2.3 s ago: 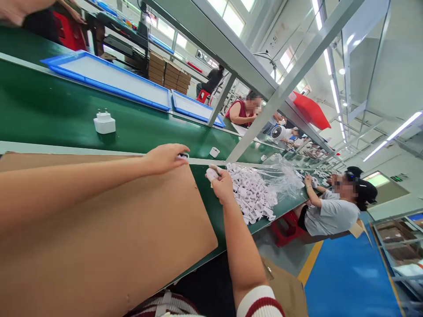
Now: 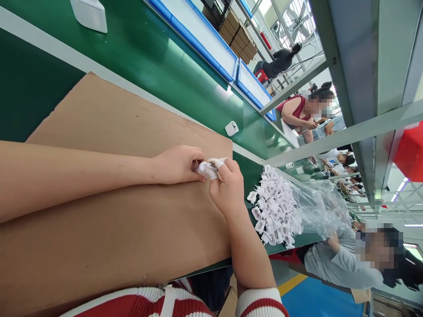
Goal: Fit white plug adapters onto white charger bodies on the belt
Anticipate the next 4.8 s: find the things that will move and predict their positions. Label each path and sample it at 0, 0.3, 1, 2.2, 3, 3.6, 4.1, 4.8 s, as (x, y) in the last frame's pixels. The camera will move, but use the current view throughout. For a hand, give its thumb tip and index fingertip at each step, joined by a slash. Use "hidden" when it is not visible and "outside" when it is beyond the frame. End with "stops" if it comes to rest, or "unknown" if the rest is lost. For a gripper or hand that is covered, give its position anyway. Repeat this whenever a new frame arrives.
white charger body: (200, 167) (201, 172) (217, 186) (94, 26) (94, 26) (94, 26) (94, 26) hidden
white plug adapter: (209, 168) (209, 168) (208, 162) (161, 56) (161, 56) (161, 56) hidden hidden
white charger body: (231, 129) (231, 129) (231, 129) (198, 106) (227, 178) (217, 173) stops
white plug adapter: hidden hidden hidden (242, 177) (237, 167) (218, 169) (219, 168) (219, 165)
left hand: (207, 178)/(196, 171) (208, 179)/(198, 171) (213, 179)/(200, 174) (200, 114)/(199, 96) (218, 180)/(212, 171) (217, 178)/(208, 176) stops
right hand: (216, 174)/(208, 165) (216, 171)/(208, 174) (214, 169)/(206, 165) (246, 180)/(242, 168) (242, 163)/(240, 165) (222, 174)/(214, 168) (225, 176)/(215, 169) (225, 171)/(214, 161)

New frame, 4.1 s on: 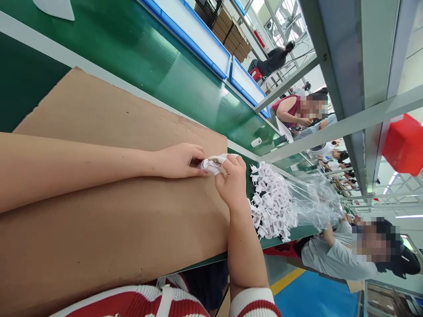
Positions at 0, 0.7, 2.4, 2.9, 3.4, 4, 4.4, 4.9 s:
white charger body: (206, 165) (207, 166) (230, 105) (230, 105) (230, 105) hidden hidden hidden
white plug adapter: (214, 164) (214, 161) (187, 83) hidden hidden hidden hidden hidden
white charger body: (256, 142) (256, 142) (251, 133) (258, 154) (270, 189) (210, 161) (195, 159) (227, 184)
white plug adapter: hidden hidden (276, 184) (273, 189) (270, 193) (217, 163) (211, 162) (224, 170)
left hand: (210, 174)/(199, 172) (211, 174)/(199, 172) (238, 134)/(224, 122) unknown
right hand: (220, 171)/(209, 164) (219, 166)/(208, 157) (236, 171)/(235, 167) unknown

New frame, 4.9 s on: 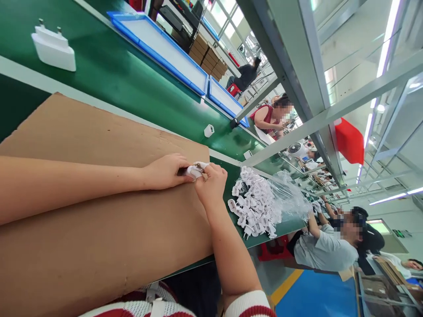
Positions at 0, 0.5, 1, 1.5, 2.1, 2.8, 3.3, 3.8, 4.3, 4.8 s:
white charger body: (190, 172) (196, 135) (103, 77) (103, 77) (103, 77) (103, 77) (103, 77) (103, 77) (103, 77) hidden
white plug adapter: (198, 170) (204, 133) (104, 61) (104, 61) (104, 61) (104, 61) (104, 61) (104, 61) hidden hidden
white charger body: (209, 131) (209, 131) (203, 125) (215, 173) (192, 175) (202, 181) (181, 120) (180, 117) stops
white plug adapter: hidden (231, 186) (244, 177) (243, 179) (199, 173) (210, 179) (184, 113) (183, 109) stops
white charger body: (248, 155) (248, 155) (248, 155) (248, 155) (248, 155) (248, 155) (248, 155) (214, 134) (214, 157) (199, 178)
white plug adapter: hidden hidden hidden hidden hidden hidden (231, 197) (198, 182) (219, 178) (205, 179)
left hand: (196, 178)/(187, 178) (186, 135)/(182, 128) (202, 130)/(193, 117) (197, 173)/(205, 165) (197, 181)/(186, 182) (197, 181)/(196, 174) (177, 125)/(173, 115) (213, 143)/(205, 126) (204, 159)/(210, 147) (202, 185)/(193, 182)
right hand: (202, 176)/(194, 168) (221, 188)/(220, 175) (220, 166)/(222, 169) (217, 167)/(220, 168) (196, 175)/(192, 170) (201, 176)/(208, 164) (230, 199)/(231, 191) (190, 187)/(195, 180) (219, 177)/(216, 178) (209, 183)/(200, 172)

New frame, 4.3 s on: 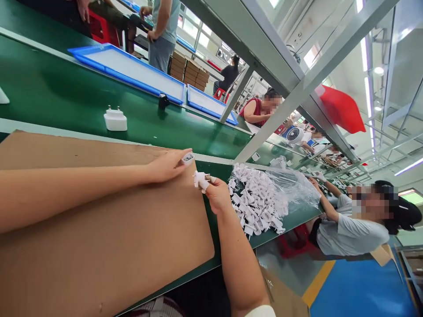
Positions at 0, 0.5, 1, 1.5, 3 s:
white charger body: (188, 158) (171, 184) (171, 183) (170, 184) (173, 185)
white plug adapter: (200, 180) (186, 184) stops
left hand: (187, 164)/(193, 151) (182, 190)/(176, 190) (181, 191)/(172, 191) stops
right hand: (197, 178)/(198, 180) (192, 188)/(179, 178) (192, 187)/(178, 181) (191, 186)/(178, 183) (196, 187)/(188, 189)

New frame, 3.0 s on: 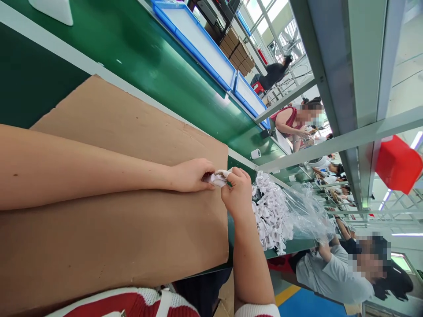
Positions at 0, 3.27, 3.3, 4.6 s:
clear plastic bag: (311, 211) (351, 210) (353, 208) (290, 198)
left hand: (215, 187)/(206, 182) (245, 138)/(244, 133) (245, 138)/(244, 133) (268, 141)/(278, 137)
right hand: (229, 186)/(222, 186) outside outside unknown

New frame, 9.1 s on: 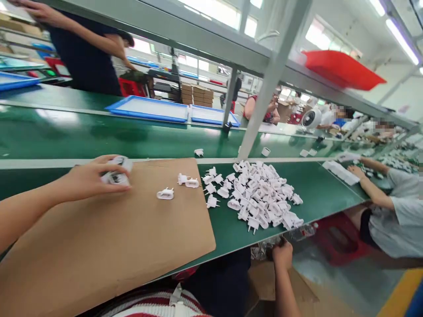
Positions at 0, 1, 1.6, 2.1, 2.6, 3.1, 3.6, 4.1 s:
white charger body: (117, 179) (132, 171) (133, 170) (156, 175) (154, 186) (154, 186) (162, 191) (156, 192)
white charger body: hidden (134, 153) (134, 153) (118, 162) (121, 165) stops
white plug adapter: (199, 152) (195, 154) (179, 163) (187, 173) (186, 180) (187, 179) (186, 180) (191, 178)
left hand: (136, 187)/(126, 178) (136, 159)/(131, 151) (142, 160)/(136, 161) (149, 179)/(152, 180) (153, 190)/(156, 190) (152, 191)/(161, 187) (151, 196)/(168, 179) (155, 202)/(167, 181)
right hand: (279, 244)/(279, 239) (184, 155)/(186, 150) (143, 163)/(153, 158) (158, 169)/(167, 163) (155, 173)/(165, 176) (154, 175)/(160, 172) (147, 176)/(160, 173) (156, 172)/(163, 169)

